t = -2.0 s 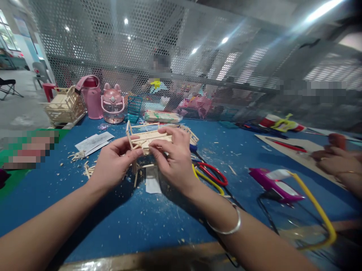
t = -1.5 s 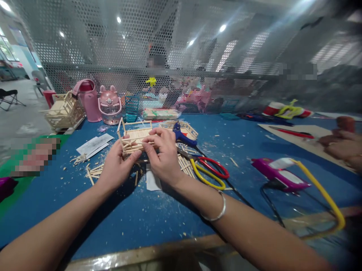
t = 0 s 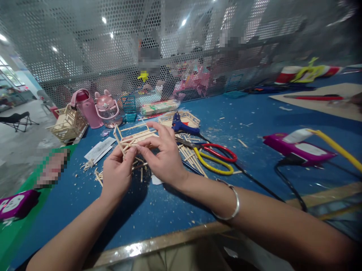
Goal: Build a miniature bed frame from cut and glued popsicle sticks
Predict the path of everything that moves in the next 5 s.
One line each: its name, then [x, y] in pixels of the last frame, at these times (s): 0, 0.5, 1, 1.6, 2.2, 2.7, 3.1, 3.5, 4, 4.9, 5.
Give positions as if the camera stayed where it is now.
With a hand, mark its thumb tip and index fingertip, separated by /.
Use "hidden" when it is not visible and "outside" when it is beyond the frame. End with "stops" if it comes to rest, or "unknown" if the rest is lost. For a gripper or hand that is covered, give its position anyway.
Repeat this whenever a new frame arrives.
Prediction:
short thin wooden stick: [132, 145] [131, 146] [134, 147] [156, 140] hidden hidden hidden hidden hidden hidden hidden
left hand: [137, 145]/[139, 142] [135, 148]/[136, 141] [139, 151]/[139, 142] [135, 149]/[131, 137] [154, 174]/[150, 145] stops
right hand: [141, 144]/[137, 145] [142, 145]/[135, 144] [141, 144]/[140, 144] [160, 139]/[161, 146] [159, 170]/[158, 170] [158, 171]/[160, 171] [158, 170]/[161, 170] [160, 168]/[162, 169] [161, 169]/[163, 170] [159, 170]/[161, 171] [158, 168]/[159, 168]

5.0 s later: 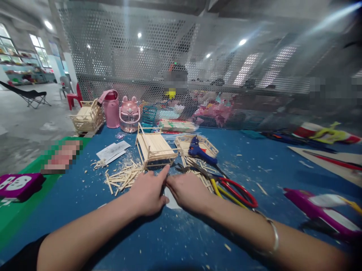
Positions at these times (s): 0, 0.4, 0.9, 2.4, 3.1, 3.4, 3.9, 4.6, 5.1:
wooden stick bed frame: [156, 148] [156, 148] [156, 148] [156, 148] [156, 148] [156, 148] [156, 148] [170, 159] [166, 159]
short thin wooden stick: hidden hidden hidden [173, 182] [175, 173] [175, 169] [176, 162] [174, 168] [170, 165]
left hand: [167, 199]/[167, 165] [167, 199]/[166, 165] [168, 199]/[166, 164] [172, 184]/[173, 185] [171, 200]/[168, 165] [171, 201]/[169, 166] [149, 158]/[144, 151] [168, 170]/[167, 172] [169, 172]/[170, 162]
right hand: [171, 189]/[170, 190] [171, 195]/[170, 195] [171, 194]/[170, 192] [172, 176]/[177, 190] [171, 197]/[173, 197] [173, 196]/[176, 199] [180, 161]/[182, 161] [185, 169]/[181, 166] [180, 163]/[176, 161]

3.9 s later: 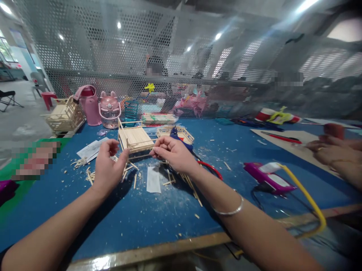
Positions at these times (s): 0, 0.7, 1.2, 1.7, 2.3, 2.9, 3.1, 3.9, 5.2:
wooden stick bed frame: [136, 141] [148, 148] [146, 149] [145, 148] [144, 147] stops
short thin wooden stick: [152, 150] [147, 154] [144, 153] [149, 152] [144, 151] [144, 152] stops
left hand: [127, 149]/[121, 143] [142, 157]/[142, 159] [143, 159]/[145, 150] [154, 156]/[154, 155] [149, 155]/[150, 153] [149, 156]/[150, 151] [148, 156]/[149, 151] [149, 157]/[147, 152] [147, 158]/[146, 150]
right hand: [154, 149]/[156, 148] [155, 153]/[152, 152] [152, 149]/[149, 148] [156, 151]/[154, 152] [153, 151]/[148, 150] [154, 152]/[148, 151] [153, 153]/[146, 152] [150, 155]/[145, 156] [154, 155]/[145, 153]

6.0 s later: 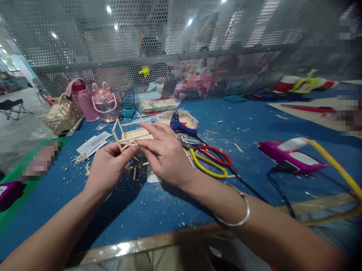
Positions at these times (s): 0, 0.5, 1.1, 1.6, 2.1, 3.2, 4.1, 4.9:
short thin wooden stick: [132, 143] [132, 143] [165, 134] [154, 151] [146, 164] hidden hidden hidden
left hand: [139, 145]/[139, 143] [139, 145]/[140, 142] [139, 147]/[141, 139] [132, 146]/[127, 135] [144, 165]/[143, 174] [150, 173]/[149, 144] stops
right hand: [143, 146]/[136, 144] [144, 146]/[136, 143] [157, 133]/[151, 135] [152, 149]/[152, 154] [147, 164]/[146, 167] [156, 168]/[159, 174] [151, 166]/[153, 169] [152, 168]/[153, 171]

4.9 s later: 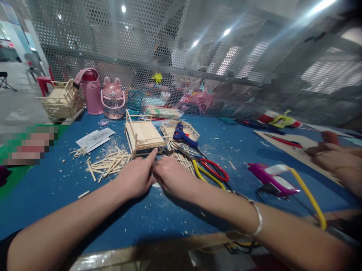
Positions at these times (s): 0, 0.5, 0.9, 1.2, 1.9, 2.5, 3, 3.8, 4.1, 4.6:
blue hot glue gun: [183, 135] [183, 135] [183, 135] [181, 134] [208, 118] [221, 110] [257, 102] [201, 143] [200, 142] [195, 142]
scissors with red and yellow handles: [205, 166] [205, 166] [205, 166] [205, 166] [205, 166] [214, 169] [202, 166] stops
left hand: [154, 176]/[155, 149] [157, 170]/[160, 152] [142, 140]/[144, 144] [119, 137]/[117, 135] [134, 138]/[131, 145] [222, 192]/[212, 188] [189, 172]/[173, 175] [140, 145]/[136, 154] [139, 143]/[134, 154] [140, 146]/[134, 155]
right hand: [156, 172]/[156, 175] [159, 161]/[157, 166] [167, 132]/[161, 148] [188, 141]/[186, 130] [201, 121]/[204, 116] [210, 110]/[209, 117] [240, 107]/[236, 114] [196, 156]/[186, 135] [195, 152]/[182, 142] [191, 152]/[178, 139]

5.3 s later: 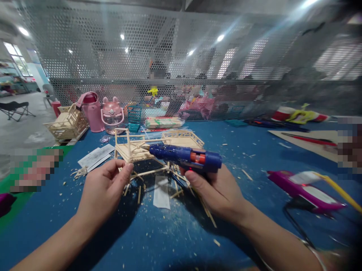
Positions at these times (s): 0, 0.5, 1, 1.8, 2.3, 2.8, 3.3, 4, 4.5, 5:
wooden stick bed frame: [140, 154] [140, 153] [141, 154] [141, 154] [143, 153] [149, 152] [153, 157] stops
blue hot glue gun: [187, 157] [189, 157] [194, 155] [190, 157] [207, 121] [182, 137] [191, 143] stops
short thin wooden stick: hidden hidden hidden hidden hidden hidden hidden hidden [156, 178] [158, 163]
left hand: [133, 166]/[128, 176] [132, 165]/[128, 174] [132, 165]/[127, 175] [133, 166]/[128, 175] [131, 166]/[129, 179] [137, 170]/[139, 181] [102, 160]/[103, 157] [136, 195]/[139, 173] [116, 175]/[114, 160] [144, 171]/[145, 164]
right hand: [184, 169]/[171, 158] [185, 170]/[172, 158] [189, 167]/[179, 159] [187, 168]/[177, 162] [200, 133]/[203, 133] [190, 138]/[186, 130] [188, 151]/[183, 150] [136, 215]/[135, 212] [156, 184]/[158, 186] [167, 163]/[164, 165]

